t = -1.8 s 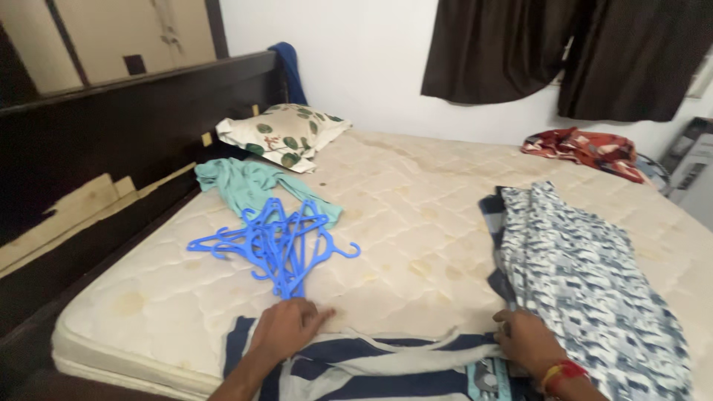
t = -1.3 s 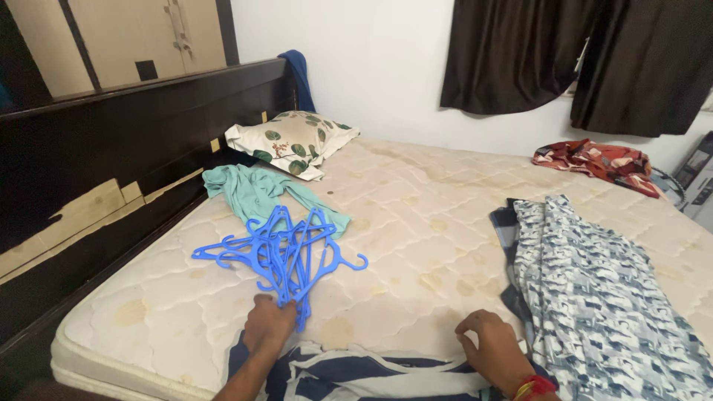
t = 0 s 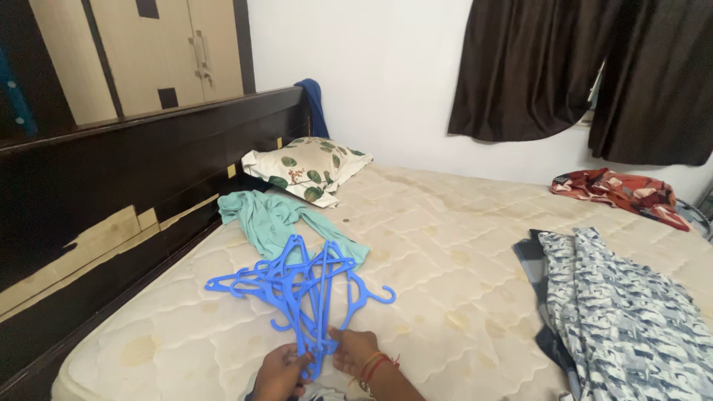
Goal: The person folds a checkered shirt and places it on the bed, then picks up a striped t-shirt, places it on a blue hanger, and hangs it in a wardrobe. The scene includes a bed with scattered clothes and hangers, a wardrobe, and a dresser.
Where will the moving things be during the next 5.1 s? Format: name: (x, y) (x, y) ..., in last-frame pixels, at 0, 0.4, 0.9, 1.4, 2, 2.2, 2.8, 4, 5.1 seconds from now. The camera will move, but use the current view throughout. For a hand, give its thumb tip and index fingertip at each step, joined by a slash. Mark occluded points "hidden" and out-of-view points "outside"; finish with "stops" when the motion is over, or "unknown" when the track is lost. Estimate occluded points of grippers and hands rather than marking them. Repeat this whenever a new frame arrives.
navy and white striped t-shirt: (329, 394) (329, 394) (329, 394) outside outside outside outside outside outside
blue plastic hanger: (345, 292) (361, 272) (412, 228) (459, 269) (450, 278) (453, 279) (425, 309) (402, 342) (437, 332)
left hand: (310, 355)/(306, 351) (303, 355)/(301, 353) (295, 347)/(288, 343) outside/(399, 382) outside/(396, 399) outside/(407, 400) outside (384, 400)/(382, 364) (362, 354)/(382, 327)
right hand: (328, 329)/(332, 342) (354, 314)/(351, 315) (444, 310)/(439, 302) (466, 373)/(466, 364) (431, 382)/(444, 374) (423, 391)/(439, 384) outside outside outside/(505, 400)

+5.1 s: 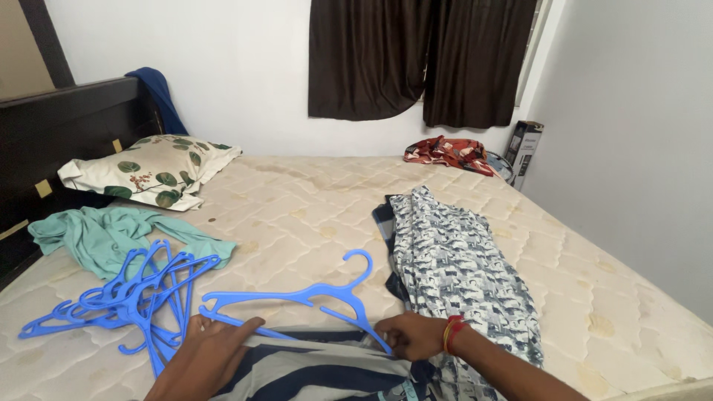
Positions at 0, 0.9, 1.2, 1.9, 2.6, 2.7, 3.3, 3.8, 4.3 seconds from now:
blue plastic hanger: (306, 305) (322, 293) (322, 295) (326, 310) (331, 314) (332, 313) (334, 313) (343, 304) (344, 281)
left hand: (240, 350)/(258, 317) (237, 342)/(229, 289) (236, 342)/(223, 283) (226, 348)/(241, 307) (229, 362)/(251, 319) (231, 362)/(254, 316) (232, 363)/(256, 319) (246, 358)/(263, 311) (248, 360)/(261, 342)
right hand: (391, 355)/(379, 345) (389, 333)/(381, 321) (391, 337)/(385, 326) (397, 339)/(387, 330) (397, 334)/(388, 330) (397, 334)/(389, 329) (401, 334)/(393, 326) (403, 324)/(398, 316) (406, 318)/(401, 313)

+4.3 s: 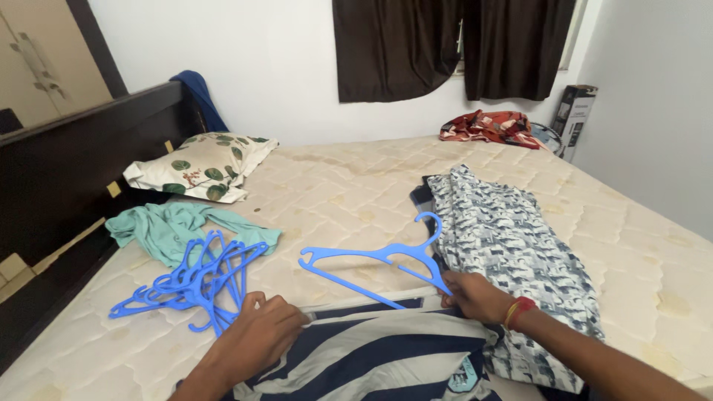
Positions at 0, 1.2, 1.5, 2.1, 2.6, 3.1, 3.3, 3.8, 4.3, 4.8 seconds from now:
navy and white striped t-shirt: (373, 356) (364, 357) (361, 356) (360, 359) (358, 361) (357, 361) (357, 363) (355, 362) (356, 370) (356, 378)
blue plastic hanger: (384, 264) (383, 278) (380, 282) (381, 289) (387, 289) (392, 293) (392, 298) (374, 303) (368, 310) (382, 332)
left hand: (298, 339)/(308, 322) (269, 324)/(296, 303) (273, 328)/(295, 312) (272, 328)/(293, 315) (287, 323)/(284, 307) (273, 318)/(290, 301) (265, 324)/(288, 308) (288, 315)/(308, 299) (313, 340)/(308, 330) (307, 354)/(314, 338)
right hand: (449, 299)/(444, 294) (446, 302)/(443, 299) (449, 304)/(440, 297) (453, 307)/(434, 299) (458, 311)/(441, 303) (460, 311)/(444, 302) (457, 309)/(434, 296) (426, 315)/(411, 307) (411, 320)/(403, 309) (420, 328)/(442, 326)

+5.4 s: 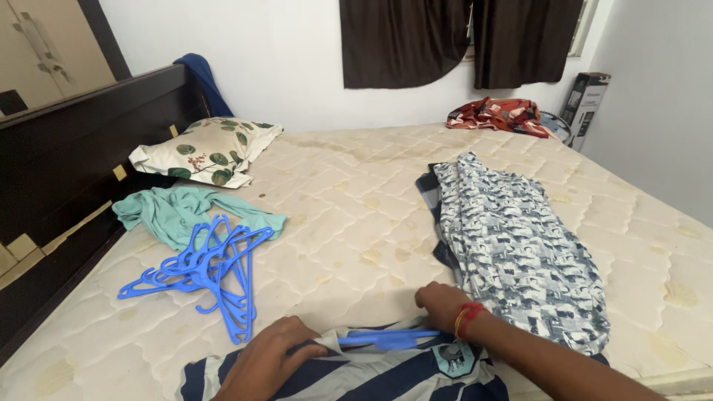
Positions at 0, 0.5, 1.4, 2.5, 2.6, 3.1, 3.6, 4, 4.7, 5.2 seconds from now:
navy and white striped t-shirt: (356, 372) (358, 355) (342, 340) (374, 320) (375, 320) (357, 307) (373, 324) (384, 301) (367, 256) (343, 195)
blue plastic hanger: (384, 338) (355, 292) (340, 242) (373, 203) (374, 203) (374, 203) (379, 201) (384, 170) outside outside
left hand: (319, 353)/(319, 340) (300, 319)/(296, 312) (277, 276)/(272, 267) (264, 233)/(275, 244) (269, 228)/(279, 237) (243, 177)/(272, 185) (286, 223)/(282, 229) (284, 215)/(258, 225) (206, 67)/(130, 76) outside
right hand: (426, 320)/(424, 305) (406, 258)/(409, 259) (412, 247)/(417, 229) (461, 217)/(457, 202) (461, 220)/(456, 201) (463, 233)/(461, 216) (471, 216)/(472, 201) (482, 186)/(492, 180) (537, 12)/(581, 25) outside

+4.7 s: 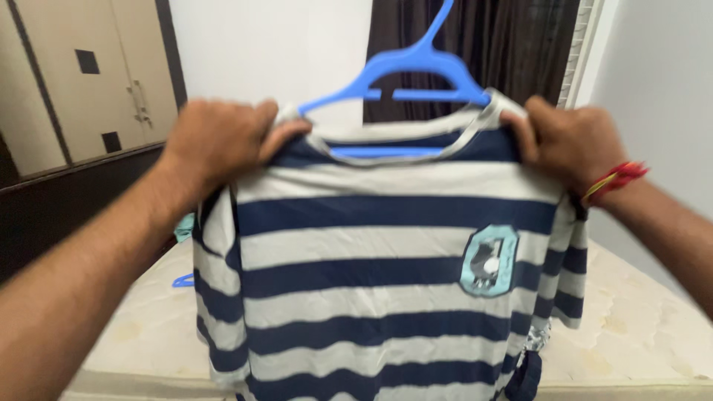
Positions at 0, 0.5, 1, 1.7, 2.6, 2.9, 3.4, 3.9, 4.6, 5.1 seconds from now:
navy and white striped t-shirt: (384, 267) (374, 220) (359, 263) (317, 269) (204, 209) (115, 216) outside outside hidden hidden
blue plastic hanger: (403, 84) outside (361, 122) (314, 148) (162, 76) outside outside hidden hidden hidden
left hand: (303, 134)/(256, 133) (272, 40)/(219, 51) (278, 161)/(240, 172) (233, 190)/(196, 195) (42, 112)/outside outside unknown
right hand: (509, 120)/(539, 130) (509, 41)/(538, 59) (447, 148)/(471, 160) (393, 171)/(415, 174) (284, 126)/(306, 124) (200, 138)/(223, 132) (7, 111)/(25, 94) outside unknown

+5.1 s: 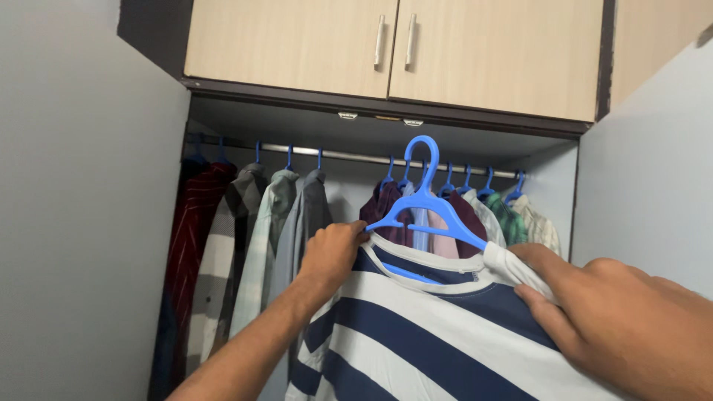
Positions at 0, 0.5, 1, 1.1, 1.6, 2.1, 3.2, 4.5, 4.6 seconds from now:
navy and white striped t-shirt: (418, 334) (378, 242) (360, 206) (360, 206) (367, 204) (369, 205) (369, 207) (341, 215) (341, 215)
blue plastic hanger: (421, 216) (375, 162) (358, 148) (358, 147) (358, 149) (360, 154) (360, 159) (347, 157) (347, 157)
left hand: (365, 234)/(362, 233) (356, 192)/(359, 183) (358, 170)/(360, 166) (359, 169)/(361, 165) (358, 170)/(361, 166) (360, 175)/(363, 171) (362, 183)/(364, 179) (429, 201)/(414, 162) (448, 210)/(436, 166)
right hand: (527, 294)/(526, 260) (414, 204)/(428, 195) (375, 176)/(380, 153) (372, 173)/(376, 153) (372, 169)/(373, 155) (374, 172)/(374, 159) (374, 175)/(377, 168) (447, 211)/(456, 180) (464, 213)/(478, 180)

